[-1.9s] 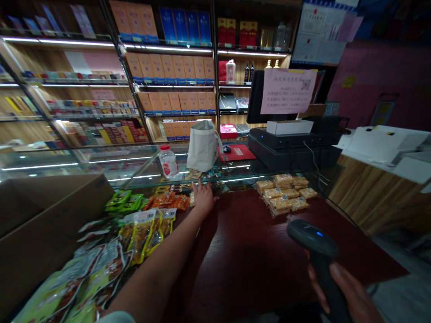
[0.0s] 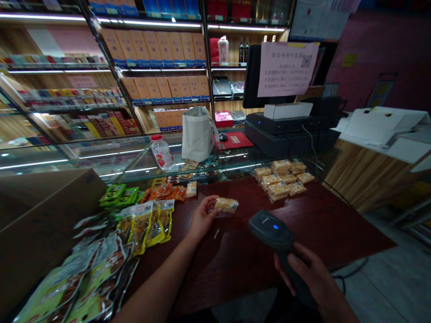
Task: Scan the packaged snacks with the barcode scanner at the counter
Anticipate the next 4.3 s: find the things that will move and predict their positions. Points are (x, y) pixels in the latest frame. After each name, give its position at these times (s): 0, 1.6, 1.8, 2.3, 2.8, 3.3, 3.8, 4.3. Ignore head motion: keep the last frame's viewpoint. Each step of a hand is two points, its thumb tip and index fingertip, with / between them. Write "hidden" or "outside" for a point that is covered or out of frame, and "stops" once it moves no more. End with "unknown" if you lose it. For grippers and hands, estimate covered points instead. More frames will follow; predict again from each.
black handheld barcode scanner: (276, 240) (327, 237) (320, 234) (293, 227) (288, 227) (277, 227) (266, 231) (266, 232)
small clear-wrapped golden pastry: (226, 205) (265, 172) stops
small clear-wrapped golden pastry: (191, 189) (191, 189) (191, 189) (213, 207) (219, 214) (218, 204) stops
right hand: (284, 252)/(277, 262) (335, 249)/(318, 255) (328, 247)/(311, 253) (307, 240)/(295, 245) (297, 239)/(287, 246) (284, 237)/(276, 245) (273, 241)/(267, 250) (272, 242)/(267, 254)

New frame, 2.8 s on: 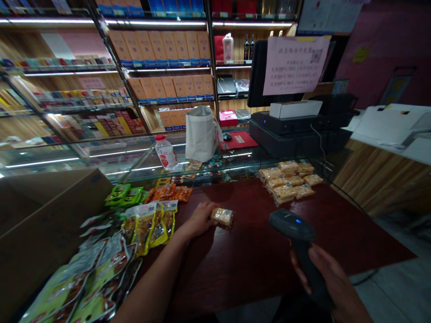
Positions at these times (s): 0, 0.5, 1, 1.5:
black handheld barcode scanner: (296, 234) (284, 234) (272, 237) (272, 238)
small clear-wrapped golden pastry: (223, 216) (222, 207) stops
left hand: (215, 222)/(220, 209) (220, 209)/(216, 201) stops
right hand: (305, 248)/(294, 254) (291, 246)/(282, 252) (280, 249)/(273, 257) (279, 250)/(273, 262)

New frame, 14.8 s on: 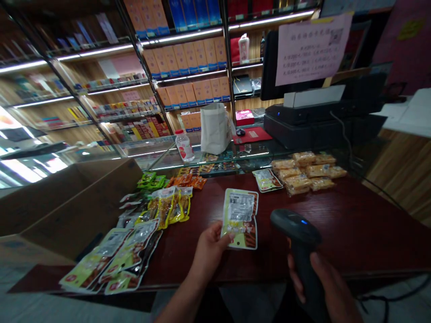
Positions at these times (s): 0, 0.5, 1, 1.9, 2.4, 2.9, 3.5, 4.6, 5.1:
black handheld barcode scanner: (299, 237) (297, 240) (294, 243) (325, 246) (317, 244) (311, 243) (307, 244) (306, 245) (302, 243)
green and white snack pouch: (240, 218) (245, 216) (249, 213) (266, 178) stops
green and white snack pouch: (137, 245) (137, 245) (137, 245) (137, 245) (137, 245) (133, 237) (204, 237) (239, 220) (250, 217)
left hand: (238, 235)/(235, 228) (235, 233)/(237, 232) (243, 227)/(243, 224) (259, 184)/(250, 180) (159, 236)/(149, 228) (132, 253)/(135, 255) (200, 256)/(206, 256) (237, 235)/(231, 235) (247, 235)/(243, 238)

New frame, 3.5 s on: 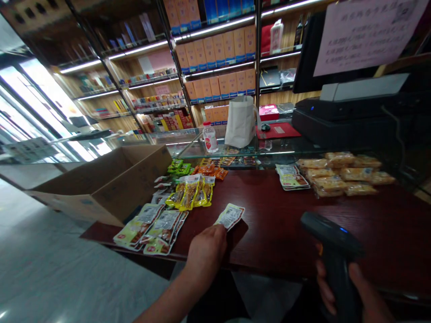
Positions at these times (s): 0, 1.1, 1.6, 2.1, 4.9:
black handheld barcode scanner: (334, 245) (336, 243) (331, 241) (327, 239) (333, 245)
green and white snack pouch: (228, 218) (266, 207) (276, 206) (281, 195) (290, 175)
green and white snack pouch: (138, 224) (138, 224) (138, 224) (138, 224) (142, 215)
left hand: (221, 236)/(226, 237) (259, 223)/(251, 222) (269, 225)/(263, 227) (275, 211)/(266, 209) (140, 221)/(129, 223)
right hand: (340, 263)/(319, 254) (348, 260)/(319, 257) unknown

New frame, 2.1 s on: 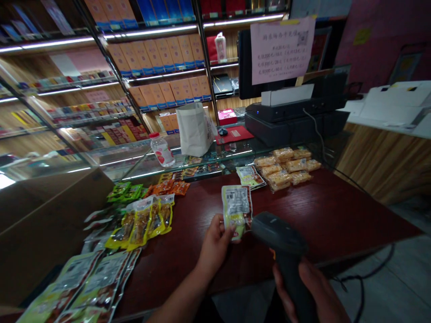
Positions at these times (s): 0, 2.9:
green and white snack pouch: (237, 210) (247, 183)
left hand: (238, 224)/(231, 223) (56, 297)/(35, 309)
right hand: (296, 256)/(275, 268) (299, 263)/(283, 257)

